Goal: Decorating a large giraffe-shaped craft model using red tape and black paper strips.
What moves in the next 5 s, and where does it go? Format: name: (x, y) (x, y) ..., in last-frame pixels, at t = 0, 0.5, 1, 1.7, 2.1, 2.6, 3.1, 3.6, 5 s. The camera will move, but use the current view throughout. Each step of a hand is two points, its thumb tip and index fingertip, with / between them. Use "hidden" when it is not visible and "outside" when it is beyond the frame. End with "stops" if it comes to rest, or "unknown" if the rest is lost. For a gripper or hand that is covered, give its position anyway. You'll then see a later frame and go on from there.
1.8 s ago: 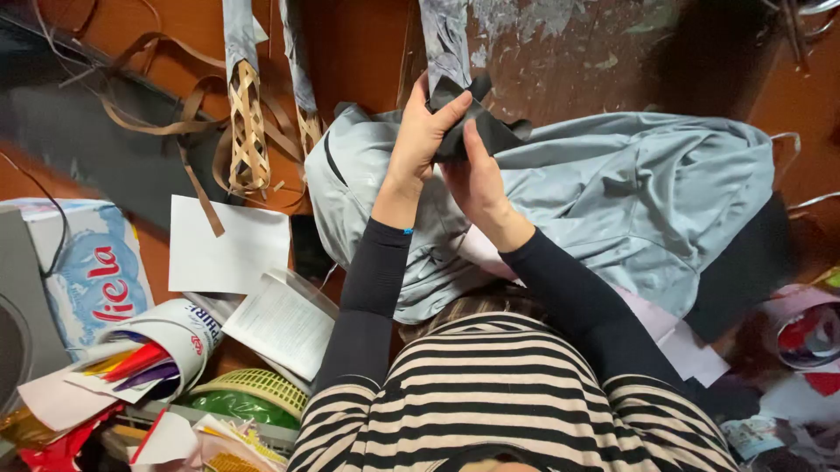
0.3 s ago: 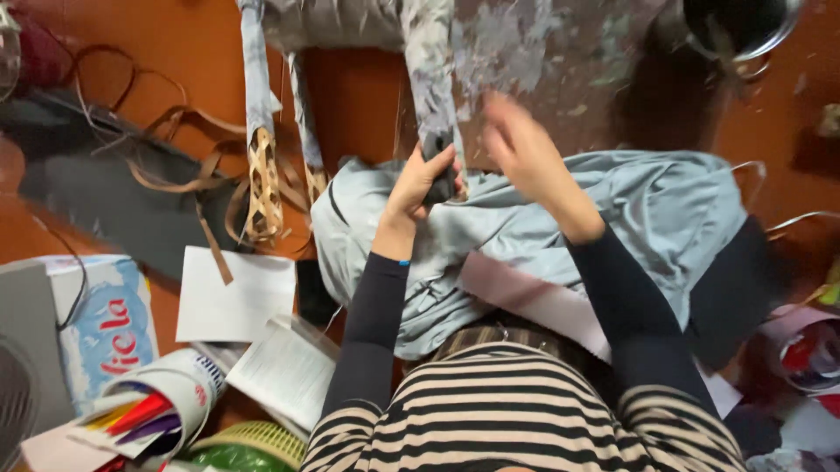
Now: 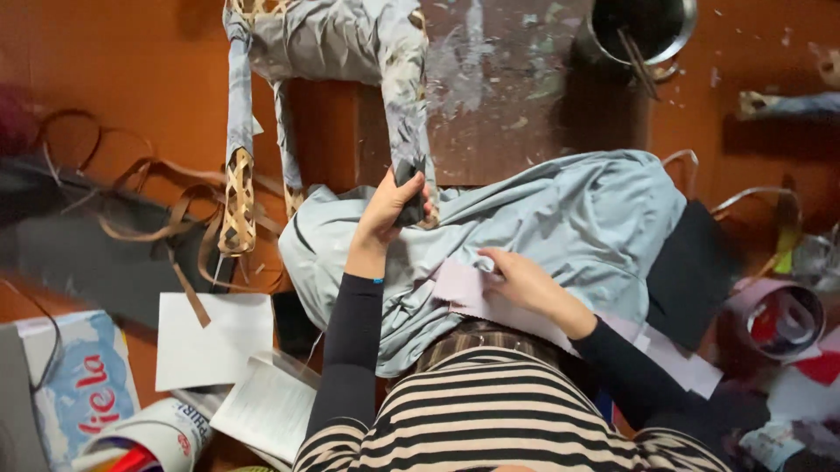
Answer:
woven bamboo giraffe model: (328, 42) (382, 13) outside (186, 131) (225, 148) (205, 171) (205, 171) (205, 171) (398, 135)
black paper square: (408, 194) (415, 197) (420, 187) (404, 195) (417, 209) (417, 219) (417, 219) (417, 219) (446, 215)
red strip with white backing: (577, 328) (608, 237) (705, 130) (583, 85) (493, 191) (469, 182) (482, 183) (494, 168) (490, 161)
left hand: (420, 175)/(417, 170) (413, 176)/(417, 170) (425, 175)/(424, 177) (425, 157)/(428, 158) (416, 147)/(438, 153) (398, 172)/(405, 168) (414, 189)/(420, 184) (411, 198)/(418, 198) (443, 189)/(438, 170)
right hand: (485, 287)/(479, 250) (593, 124)/(592, 119) outside (565, 17)/outside (431, 190)/(408, 170) (418, 210)/(400, 174) (489, 180)/(490, 200) (486, 180)/(479, 175) (431, 169)/(435, 187)

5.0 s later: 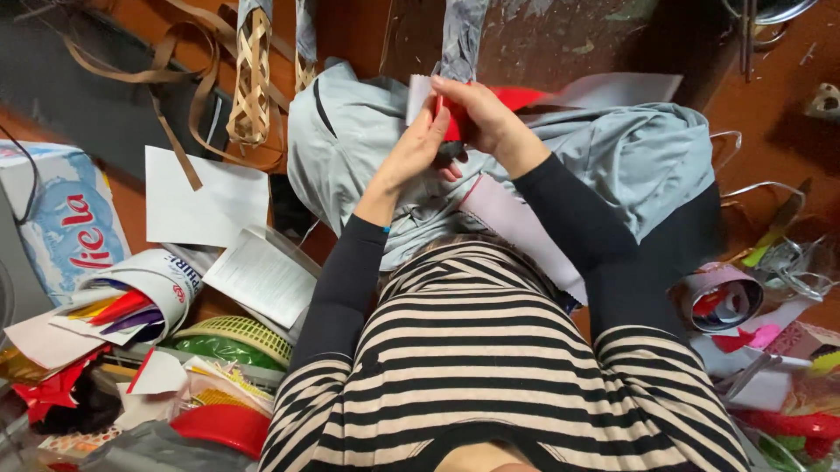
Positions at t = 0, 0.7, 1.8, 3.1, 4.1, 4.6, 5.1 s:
woven bamboo giraffe model: (459, 33) (427, 28) (466, 11) (459, 23) outside outside outside
black paper square: (450, 152) (431, 156) hidden (432, 157) (439, 161) (430, 167) (433, 164)
red strip with white backing: (518, 98) (403, 64) (485, 75) (463, 50) (461, 78) (440, 105) (494, 48)
left hand: (448, 114)/(448, 88) (366, 17)/outside (456, 110)/(431, 74) (453, 71)/(441, 40) (475, 108)/(444, 38) (459, 10)/outside (468, 61)/(456, 25)
right hand: (439, 82)/(437, 108) (437, 108)/(470, 58) (482, 93)/(473, 86) (495, 75)/(499, 55) (447, 33)/(443, 58) (443, 60)/(497, 13) (498, 43)/(484, 45)

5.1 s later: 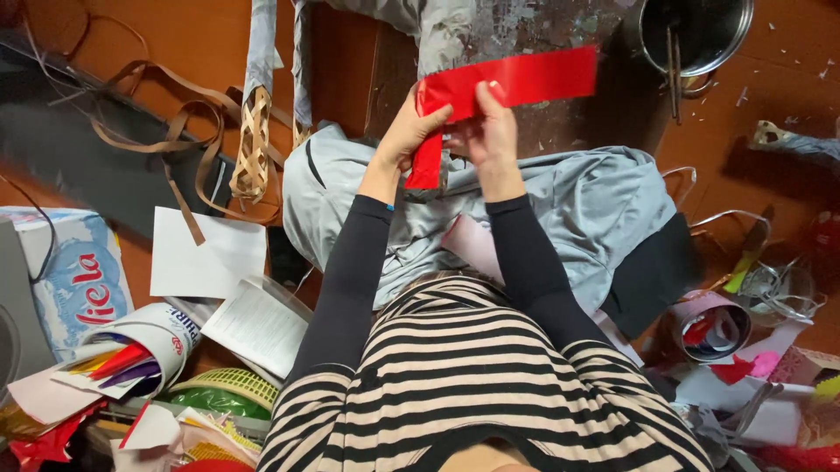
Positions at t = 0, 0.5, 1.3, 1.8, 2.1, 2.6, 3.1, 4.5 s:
woven bamboo giraffe model: (394, 16) (386, 14) outside outside outside outside outside (553, 4)
black paper square: (423, 193) (420, 195) (423, 209) (430, 212) (429, 212) (422, 217) (424, 218) (585, 166)
red strip with white backing: (472, 92) (459, 100) (428, 139) (461, 81) (444, 90) (442, 101) (446, 92) (618, 89)
left hand: (450, 104)/(438, 75) (453, 112)/(425, 68) (448, 109)/(394, 49) (452, 110)/(450, 52) (451, 107)/(392, 55) (449, 111)/(436, 74) (448, 113)/(439, 83) (358, 144)/(354, 119)
right hand: (476, 87)/(464, 90) (575, 95)/(592, 79) (439, 63)/(424, 57) (470, 67)/(476, 65) (499, 39)/(490, 35) (481, 35)/(475, 33) (489, 29)/(508, 1) (551, 166)/(570, 144)

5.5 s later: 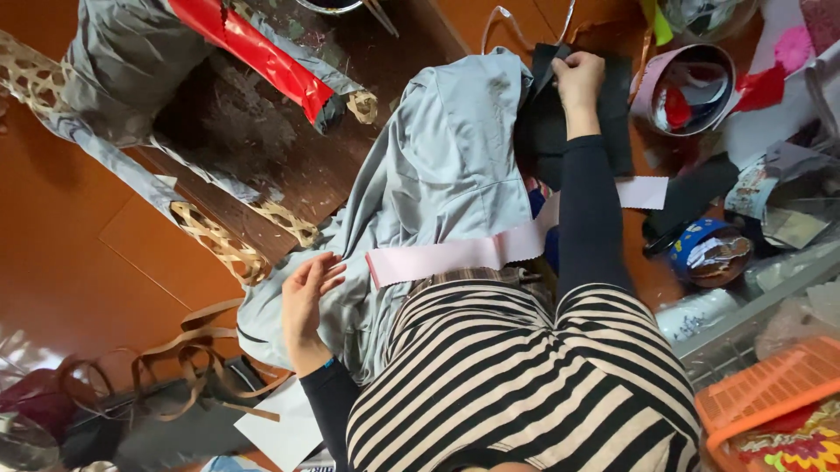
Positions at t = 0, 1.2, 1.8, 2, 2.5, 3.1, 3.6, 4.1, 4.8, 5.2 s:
woven bamboo giraffe model: (125, 72) (125, 72) (125, 72) (125, 72) (125, 72) (125, 72) (125, 72) (125, 72) (125, 72) (197, 133)
black paper square: (558, 92) (322, 205) (518, 59) (574, 86) (433, 107) (323, 230) (286, 228) (252, 245) (233, 243) (245, 221)
left hand: (317, 261)/(330, 255) (311, 218)/(313, 196) (314, 235)/(317, 193) (323, 232)/(331, 197) (376, 215)/(370, 180) (317, 242)/(331, 218) (298, 229)/(316, 205) (267, 243)/(282, 213) (283, 213)/(276, 203) (262, 190)/(263, 185)
right hand: (554, 57)/(560, 64) (472, 362)/(463, 371) (564, 68)/(570, 89) (607, 95)/(612, 102) (429, 159)/(429, 159) (352, 199)/(346, 179) (327, 184)/(309, 167) (331, 233)/(285, 226) (268, 191)/(269, 184) (263, 183)/(261, 171)

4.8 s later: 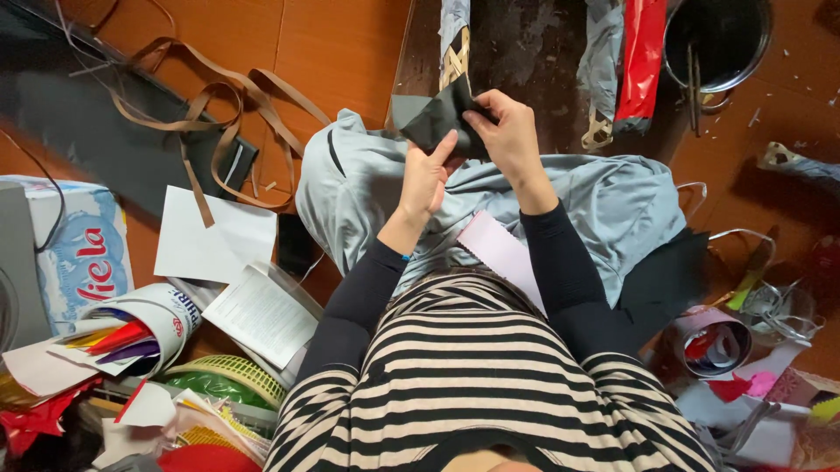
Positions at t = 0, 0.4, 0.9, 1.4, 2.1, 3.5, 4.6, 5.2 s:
woven bamboo giraffe model: (525, 20) (526, 33) (525, 25) outside outside outside outside outside
black paper square: (440, 121) (459, 118) (470, 122) (460, 101) (424, 126) (444, 110) (464, 94) (464, 94)
red strip with white backing: (501, 256) (501, 256) (501, 256) (501, 256) (501, 256) (514, 254) (743, 203) (688, 57)
left hand: (451, 134)/(446, 118) (449, 97)/(439, 90) (476, 96)/(456, 66) (476, 68)/(464, 55) (434, 43)/(477, 53) (469, 87)/(466, 65) (368, 116)/(368, 111) (352, 107)/(353, 102)
right hand: (468, 111)/(475, 108) (468, 100)/(478, 92) (500, 82)/(494, 80) (486, 104)/(476, 123) (435, 25)/outside (519, 209)/(527, 211) (767, 101)/(762, 99) outside

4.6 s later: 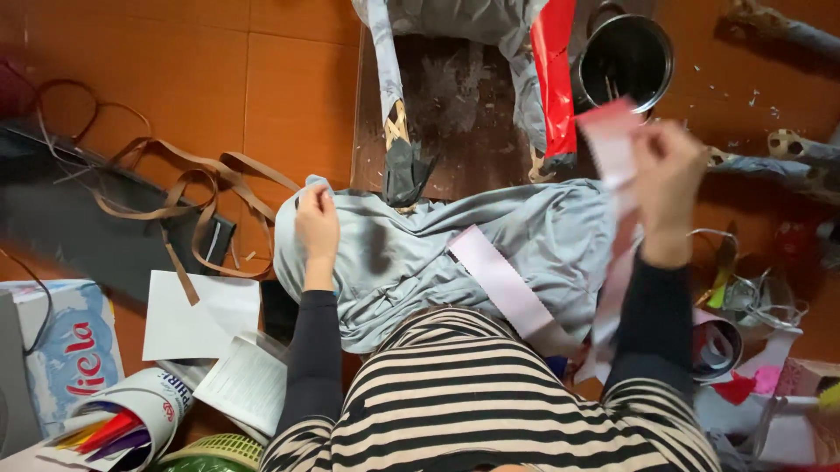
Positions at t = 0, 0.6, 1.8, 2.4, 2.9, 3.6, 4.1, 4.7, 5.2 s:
woven bamboo giraffe model: (466, 16) (466, 16) (466, 16) (466, 16) (466, 16) (454, 37) outside outside outside
black paper square: (406, 172) (406, 172) (406, 172) (406, 172) (406, 172) (406, 194) (404, 183) (410, 197) hidden
red strip with white backing: (619, 223) (580, 110) (474, 200) (476, 191) (495, 172) (493, 184) (525, 223) (348, 156) (443, 92)
left hand: (324, 192)/(324, 188) (308, 186)/(309, 182) (353, 188)/(379, 183) (376, 164)/(380, 165) (384, 170)/(386, 170) (416, 167)/(396, 151) (414, 132)/(422, 139) (328, 112)/(279, 79) (450, 139)/(431, 78)
right hand: (641, 137)/(638, 137) (564, 42)/(568, 46) (414, 196)/(399, 173) (436, 201)/(414, 218) (436, 169)/(442, 156) (425, 172)/(426, 192) (400, 109)/(393, 131) (403, 124)/(398, 134) (449, 123)/(436, 113)

